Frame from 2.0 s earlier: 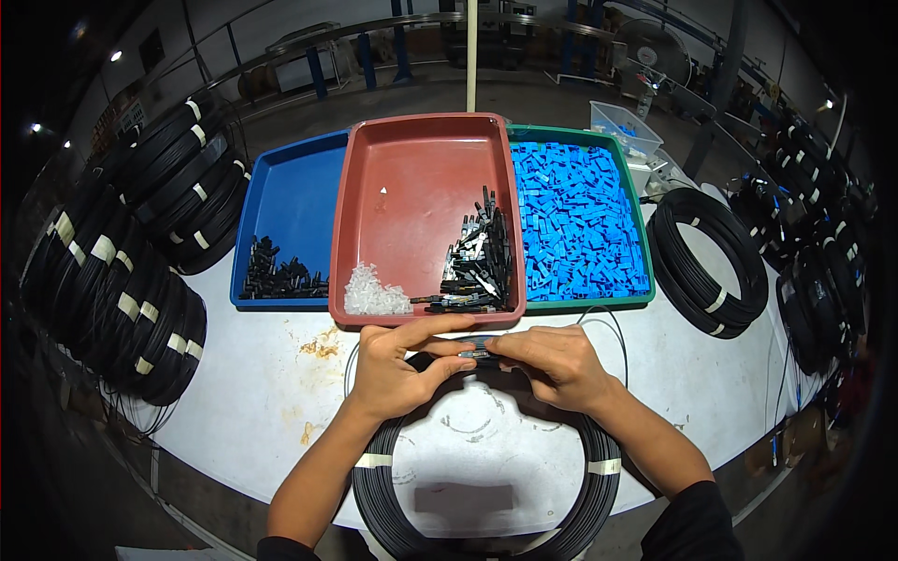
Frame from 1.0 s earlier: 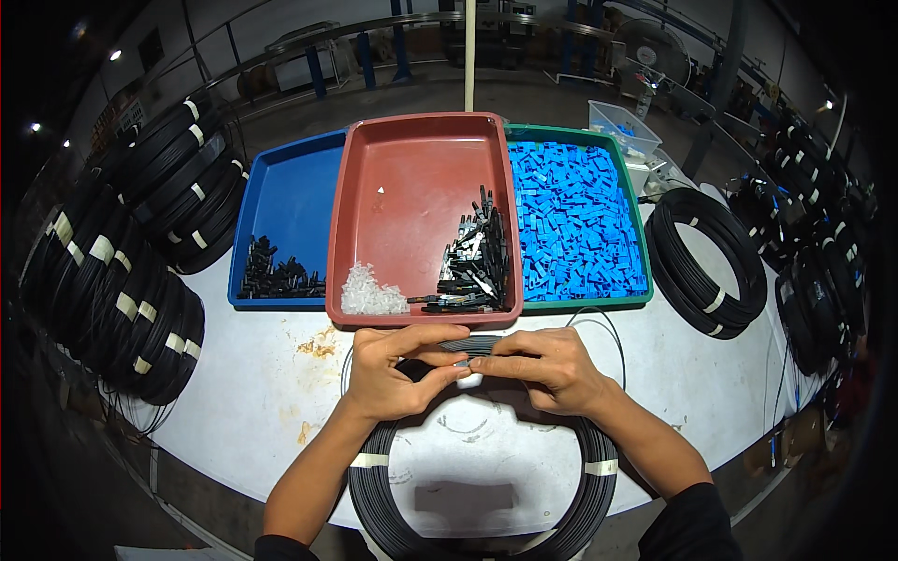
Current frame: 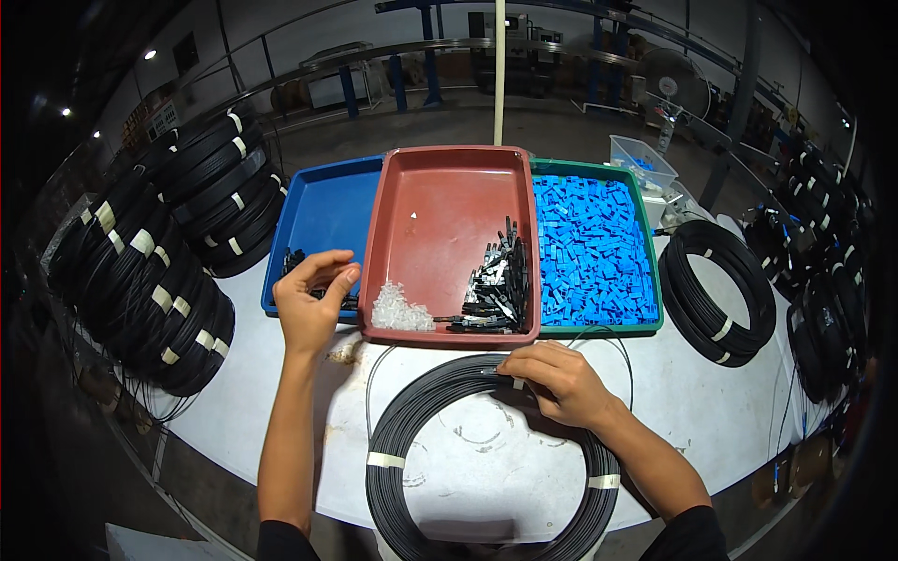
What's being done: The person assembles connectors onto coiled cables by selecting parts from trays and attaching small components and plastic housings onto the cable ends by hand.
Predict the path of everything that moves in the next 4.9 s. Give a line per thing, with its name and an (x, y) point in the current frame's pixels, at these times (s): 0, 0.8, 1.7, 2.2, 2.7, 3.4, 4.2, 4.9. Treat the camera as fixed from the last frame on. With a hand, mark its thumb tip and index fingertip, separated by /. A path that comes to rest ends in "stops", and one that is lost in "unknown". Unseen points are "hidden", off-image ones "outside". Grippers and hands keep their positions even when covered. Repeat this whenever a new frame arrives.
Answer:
black cable coil with tape bands: (492, 468) (484, 451) (485, 453) (494, 466) stops
black and metal connector body: (495, 370) (506, 380) (505, 382) (502, 366) (504, 355) (502, 359) (500, 364) (500, 370)
small clear plastic cap: hidden hidden (403, 289) (455, 307) (485, 353) (488, 361) (488, 365) (486, 370)
left hand: (355, 271)/(352, 260) (396, 291)/(403, 286) (396, 288)/(400, 277) (452, 311)/(452, 301) (480, 360)/(480, 348) (485, 369)/(483, 357) (483, 369)/(484, 358) (485, 375)/(491, 348)
right hand: (528, 385)/(503, 370) (532, 391)/(512, 378) (532, 390)/(513, 379) (528, 376)/(511, 365) (532, 370)/(520, 355) (535, 377)/(517, 358) stops

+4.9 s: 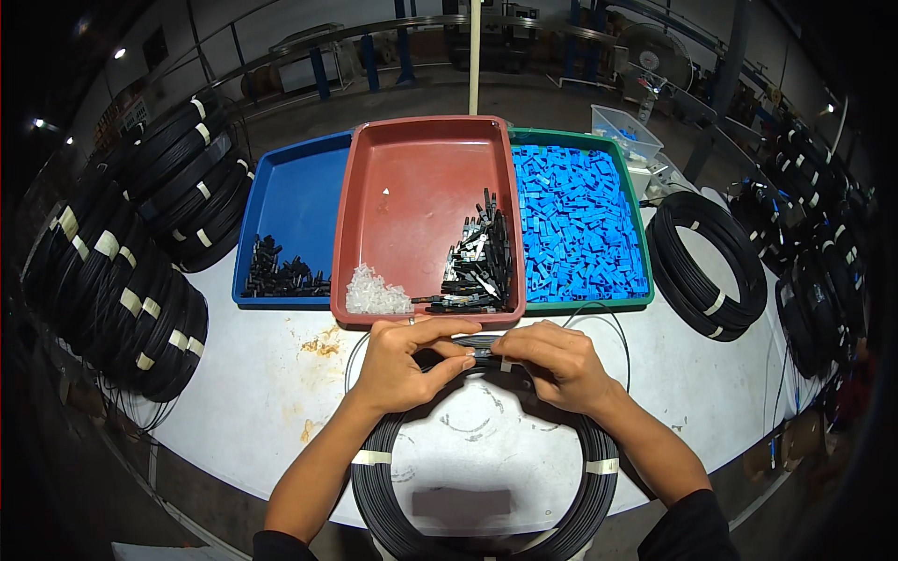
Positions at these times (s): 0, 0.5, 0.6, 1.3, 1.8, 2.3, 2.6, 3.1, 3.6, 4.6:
black cable coil with tape bands: (485, 457) (484, 456) (484, 456) (485, 456) (483, 457) (489, 462) (487, 456) (500, 437) (505, 424) (517, 423)
black and metal connector body: (484, 353) (486, 372) (485, 377) (485, 378) (482, 379) (478, 357) (524, 317) (567, 279) (555, 294) (557, 303)
small clear plastic cap: (470, 353) (469, 378) (470, 383) (470, 385) (467, 384) (459, 358) (509, 313) (554, 272) (542, 288) (543, 298)
left hand: (469, 359)/(473, 330) (464, 377)/(476, 363) (461, 380)/(475, 368) (461, 378)/(477, 369) (461, 377)/(474, 370) (459, 366)/(461, 344) (467, 332)/(465, 303) (515, 260)/(523, 241) (550, 254)/(563, 242) (584, 265)/(592, 258)
right hand: (517, 358)/(498, 344) (507, 374)/(505, 360) (507, 379)/(504, 364) (510, 381)/(503, 368) (504, 383)/(502, 368) (496, 366)/(498, 349) (535, 325)/(537, 314) (574, 292)/(578, 283) (569, 304)/(573, 296) (570, 313)/(573, 303)

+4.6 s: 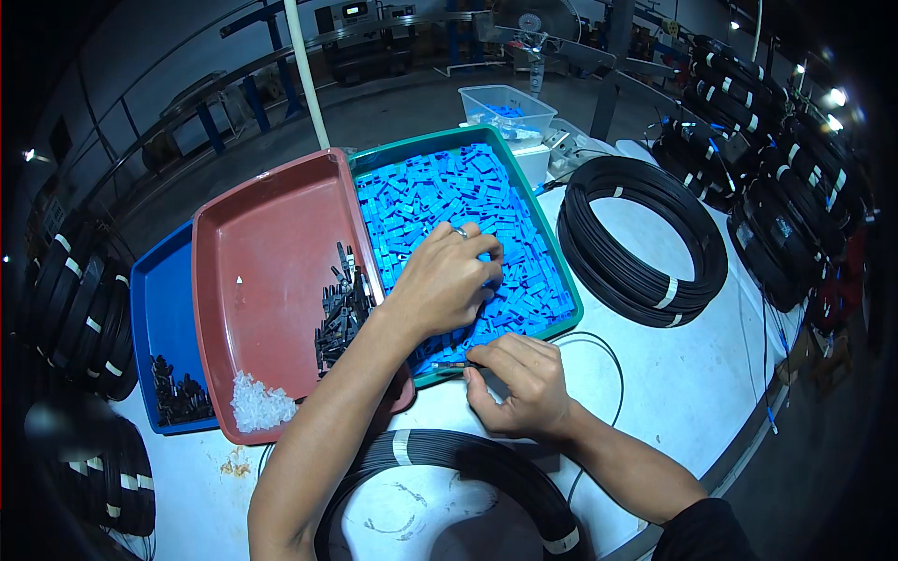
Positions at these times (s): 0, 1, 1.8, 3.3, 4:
black cable coil with tape bands: (443, 519) (423, 554) (423, 558) (419, 560) outside
black and metal connector body: (455, 365) (378, 436) (381, 464) (387, 436) (377, 449)
blue plastic connector housing: hidden (355, 429) (367, 462) (334, 449) (342, 460)
left hand: (484, 295)/(492, 285) (354, 445)/(343, 438) (369, 467)/(357, 456) (346, 455)/(312, 424) (345, 460)/(293, 416)
right hand: (475, 371)/(475, 360) (412, 448)/(396, 431) (419, 477)/(384, 466) (423, 441)/(422, 426) (425, 444)/(421, 433)

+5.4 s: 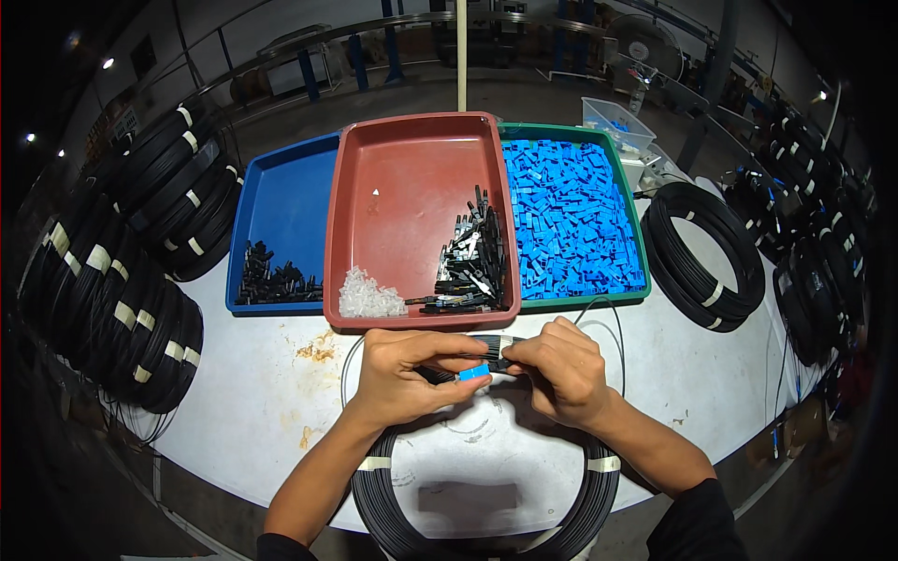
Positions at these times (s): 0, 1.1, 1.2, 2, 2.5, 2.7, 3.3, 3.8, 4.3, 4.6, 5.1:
black and metal connector body: (497, 365) (494, 363) (494, 362) (492, 360) (490, 359) (490, 358) (487, 357) (483, 353) (452, 335) (389, 398) (381, 398)
blue plastic connector housing: (473, 372) hidden hidden (470, 364) (466, 374) (466, 371) (466, 361) (459, 355) (429, 339) (401, 389) (392, 385)
left hand: (479, 374)/(478, 341) (479, 376)/(483, 361) (479, 374)/(478, 355) (476, 370)/(472, 311) (485, 374)/(487, 359) (490, 378)/(490, 364) (478, 369)/(479, 320) (459, 362)/(457, 299) (367, 368)/(356, 334) (405, 406)/(395, 369) (330, 368)/(323, 332)
right hand: (515, 365)/(511, 354) (502, 368)/(506, 357) (504, 367)/(508, 355) (504, 363)/(508, 352) (505, 376)/(506, 356) (510, 376)/(504, 357) (495, 363)/(497, 348) (502, 354)/(501, 340) (523, 340)/(507, 328) (509, 379)/(480, 355) (339, 478)/(389, 406)

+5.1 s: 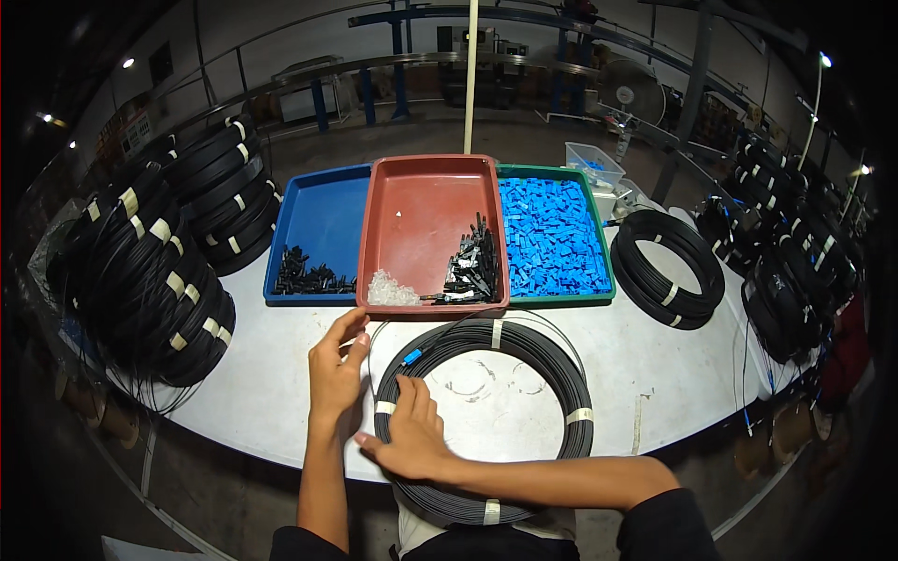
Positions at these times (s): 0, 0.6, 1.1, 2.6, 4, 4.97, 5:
black cable coil with tape bands: (484, 419) (490, 425) (591, 394) (484, 421) (480, 424) (414, 398) (412, 396)
black and metal connector body: (401, 367) (416, 346) hidden hidden hidden hidden hidden
blue plastic connector housing: (411, 358) (427, 341) hidden (613, 363) hidden hidden hidden
left hand: (366, 337)/(361, 310) (322, 366)/(328, 359) (487, 408)/(439, 359) (402, 417)/(399, 360) (417, 411)/(405, 355) (308, 328)/(307, 316) (296, 309)/(296, 300)
right hand: (360, 436)/(406, 377) (381, 438)/(411, 349) (674, 413)/(595, 282) (585, 381)/(590, 359) (513, 223)/(515, 218) (365, 282)/(362, 272) (362, 284)/(361, 274)

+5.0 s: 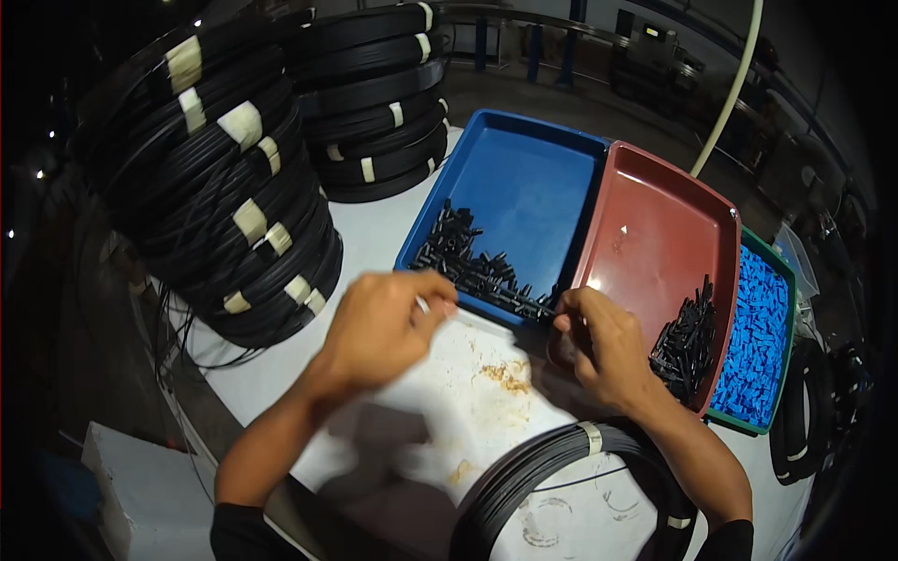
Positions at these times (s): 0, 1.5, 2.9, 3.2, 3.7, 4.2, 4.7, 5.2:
black cable coil with tape bands: (572, 515) (583, 523) (604, 543) (607, 546) (598, 519) (563, 502) stops
small black connector boot: hidden (497, 248) (665, 421) hidden hidden hidden hidden hidden
left hand: (451, 324)/(452, 304) (490, 251)/(491, 243) (658, 428)/(661, 411) (557, 330)/(557, 319) (436, 240)/(435, 232) (462, 252)/(467, 241) stops
right hand: (562, 321)/(568, 307) (596, 363)/(597, 356) (690, 436)/(691, 437) (667, 407)/(675, 402) (557, 347)/(565, 343) (537, 344)/(545, 342) (533, 356)/(541, 352) (527, 357)/(542, 360)

